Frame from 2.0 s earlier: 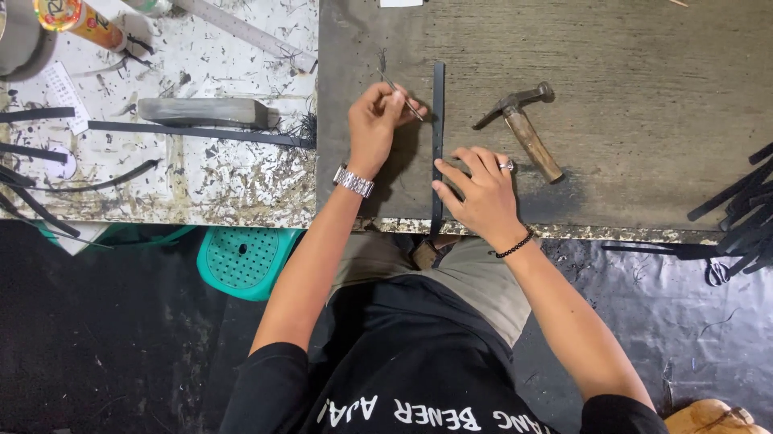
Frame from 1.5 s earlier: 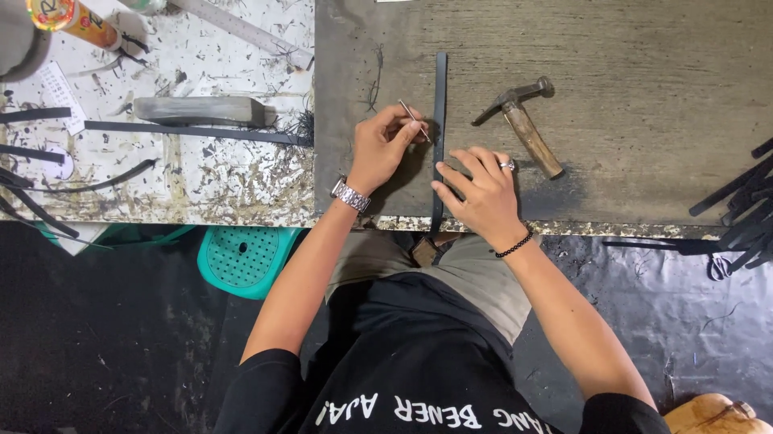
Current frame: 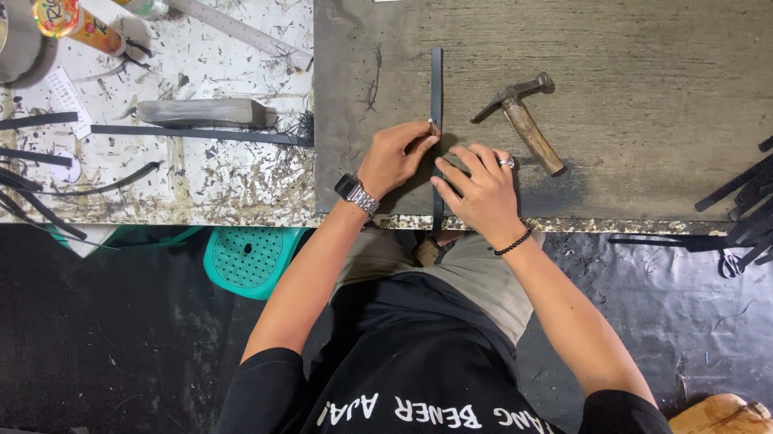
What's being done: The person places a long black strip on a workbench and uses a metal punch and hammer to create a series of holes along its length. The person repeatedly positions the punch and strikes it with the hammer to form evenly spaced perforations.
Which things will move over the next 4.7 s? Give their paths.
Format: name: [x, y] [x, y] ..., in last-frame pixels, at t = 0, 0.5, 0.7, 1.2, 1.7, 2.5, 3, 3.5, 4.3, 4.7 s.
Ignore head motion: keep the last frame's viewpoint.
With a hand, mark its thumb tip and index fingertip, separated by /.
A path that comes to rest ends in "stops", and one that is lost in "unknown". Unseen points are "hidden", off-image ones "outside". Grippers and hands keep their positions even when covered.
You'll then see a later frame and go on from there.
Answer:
wooden-handled hammer: [521, 118] [521, 118] [521, 118] [532, 116] [617, 190] [533, 121] stops
thin metal hole punch: [434, 130] [438, 129] [442, 129] [441, 134] [445, 137] [439, 129] [407, 109] [424, 126] [428, 127] [434, 127]
left hand: [436, 137]/[437, 131] [439, 137]/[442, 134] [440, 136]/[445, 134] [427, 141]/[443, 134] [430, 141]/[442, 141] [438, 139]/[440, 137] [407, 109]/[413, 109] [426, 128]/[429, 124] [430, 134]/[434, 131] [437, 136]/[436, 136]
right hand: [433, 175]/[439, 162] [434, 175]/[439, 163] [444, 169]/[449, 153] [522, 133]/[520, 141] [470, 176]/[480, 163] [463, 166]/[466, 154] [433, 180]/[436, 163] stops

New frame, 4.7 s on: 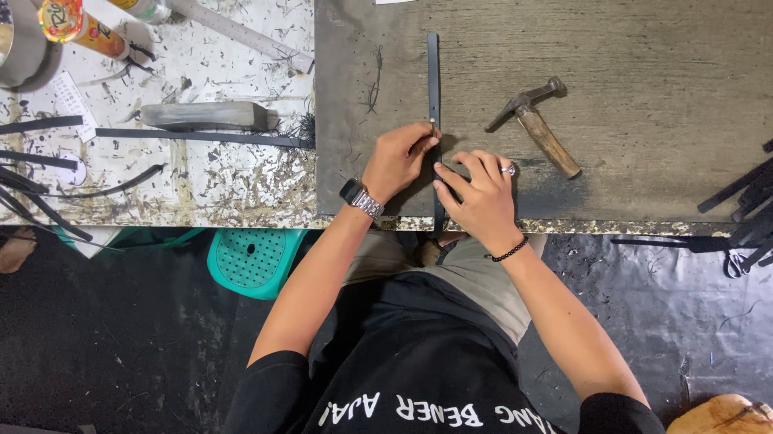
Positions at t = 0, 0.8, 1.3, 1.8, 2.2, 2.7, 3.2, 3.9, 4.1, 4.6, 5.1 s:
wooden-handled hammer: [534, 122] [534, 122] [538, 145] [482, 154] [528, 118] [535, 116] stops
thin metal hole punch: [434, 129] [438, 133] [444, 136] [441, 141] [441, 139] [417, 102] [419, 124] [427, 130] [429, 131] [439, 128] [441, 128]
long black strip: [436, 133] [434, 131] [434, 131] [434, 131] [434, 131] [439, 135] [435, 124] [439, 120] stops
left hand: [437, 138]/[436, 138] [434, 140]/[438, 143] [430, 142]/[440, 141] [432, 144]/[440, 142] [441, 146]/[441, 141] [416, 101]/[429, 114] [420, 124]/[423, 120] [429, 128]/[434, 128] [432, 132]/[435, 132] [440, 135]/[442, 134] [438, 133]/[443, 137]
right hand: [437, 178]/[438, 167] [515, 145]/[539, 126] [517, 171]/[522, 164] [490, 182]/[511, 172] [519, 139]/[542, 120] [437, 191]/[438, 176] [436, 182]/[437, 167] stops

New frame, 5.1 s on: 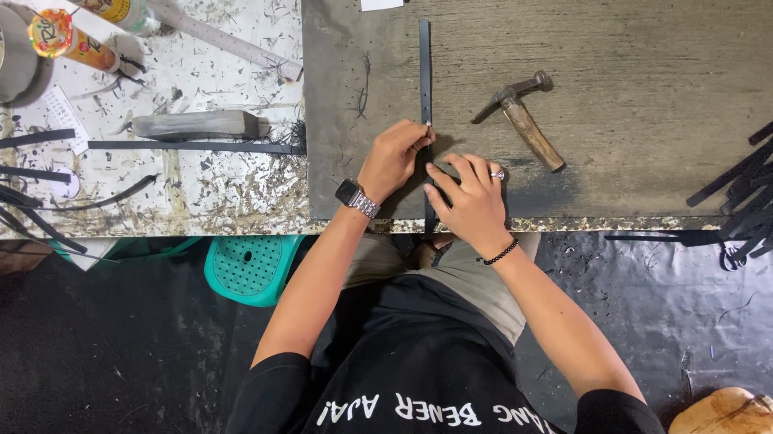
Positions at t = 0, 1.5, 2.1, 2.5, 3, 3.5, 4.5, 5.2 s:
wooden-handled hammer: [521, 116] [521, 116] [521, 133] [555, 147] [520, 121] [508, 126] stops
thin metal hole punch: [429, 130] [434, 135] [433, 135] [433, 136] [434, 135] [426, 132] [414, 136] [414, 137]
left hand: [426, 136]/[431, 140] [424, 140]/[434, 138] [423, 143]/[431, 140] [421, 143]/[431, 142] [431, 146]/[434, 140] [430, 127]/[430, 134] [413, 134]/[418, 131] [415, 135]/[420, 133]
right hand: [427, 182]/[430, 168] [470, 158]/[470, 141] [506, 160]/[513, 160] [500, 173]/[517, 159] [512, 141]/[534, 132] [431, 187]/[430, 171] stops

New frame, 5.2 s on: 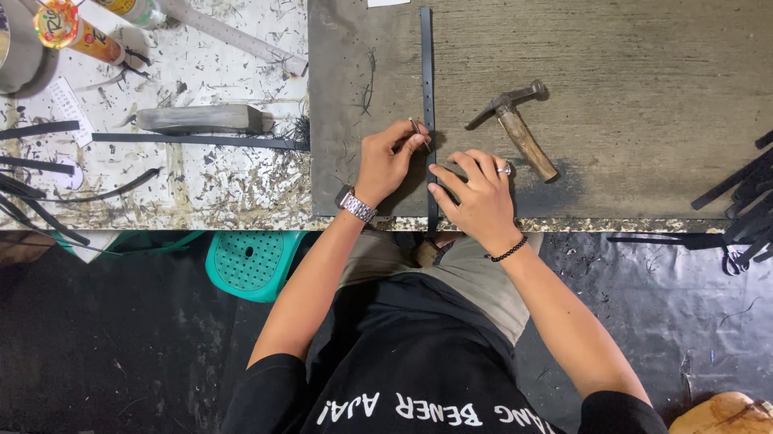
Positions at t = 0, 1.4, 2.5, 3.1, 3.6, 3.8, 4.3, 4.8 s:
wooden-handled hammer: [513, 124] [513, 124] [513, 124] [531, 114] [654, 209] [488, 162] [526, 119] [526, 119]
thin metal hole punch: [419, 134] [428, 133] [430, 132] [437, 139] [437, 139] [439, 147] [438, 140] [405, 118]
left hand: [420, 132]/[425, 130] [429, 139]/[431, 140] [428, 137]/[433, 144] [425, 143]/[437, 138] [422, 142]/[436, 141] [426, 146]/[438, 145] [437, 150]/[440, 144] [399, 104]/[411, 114]
right hand: [431, 182]/[434, 168] [431, 182]/[434, 169] [434, 183]/[437, 167] [516, 147]/[527, 152] [607, 183]/[592, 186] [492, 188]/[513, 201] [490, 156]/[505, 134] [433, 193]/[435, 177]

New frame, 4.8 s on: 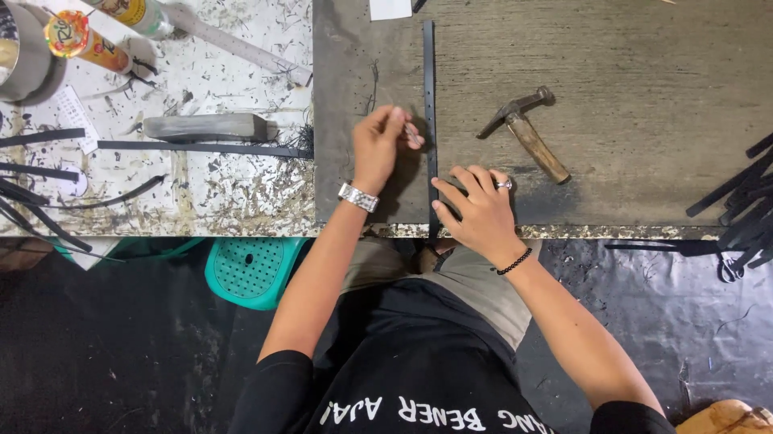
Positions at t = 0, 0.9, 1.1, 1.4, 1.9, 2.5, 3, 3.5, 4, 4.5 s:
thin metal hole punch: [406, 127] [416, 140] [419, 139] [420, 140] [419, 139] [431, 137] [434, 137] [435, 137] [434, 135] [437, 141]
left hand: [400, 113]/[412, 123] [420, 138]/[422, 142] [422, 137]/[423, 143] [423, 138]/[425, 140] [421, 138]/[426, 138] [431, 145]/[435, 145] stops
right hand: [433, 199]/[435, 184] [430, 188]/[434, 175] [430, 187]/[434, 174] [431, 188]/[435, 175] [431, 187]/[435, 175] [432, 188]/[435, 175] [433, 187]/[435, 175] [432, 188]/[435, 174] [432, 189]/[435, 174] [522, 147]/[541, 135]

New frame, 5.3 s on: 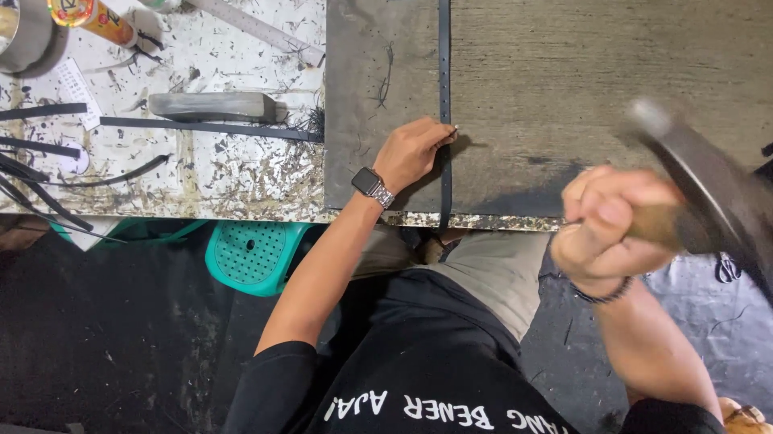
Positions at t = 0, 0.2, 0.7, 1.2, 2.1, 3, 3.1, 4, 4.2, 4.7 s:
wooden-handled hammer: [688, 205] [482, 181] [501, 143] [499, 151] [527, 117] stops
thin metal hole punch: [453, 133] [448, 139] [453, 131] [451, 135] [440, 123] [431, 127] [433, 128] [440, 127] stops
left hand: [440, 135]/[451, 134] [438, 138]/[451, 133] [436, 138]/[450, 135] [440, 136]/[449, 135] [435, 108]/[438, 118] [434, 127]/[438, 125] [436, 126]/[440, 126] [441, 131]/[447, 131] [443, 130]/[449, 131] [447, 128]/[448, 133]
right hand: [622, 199]/[600, 183] [485, 196]/[503, 190] [494, 167]/[506, 163] [497, 175]/[511, 166] [443, 180]/[448, 165] [445, 176]/[446, 162] [445, 175]/[446, 163] [444, 176]/[446, 163] [444, 176]/[446, 163] [448, 177]/[452, 165]

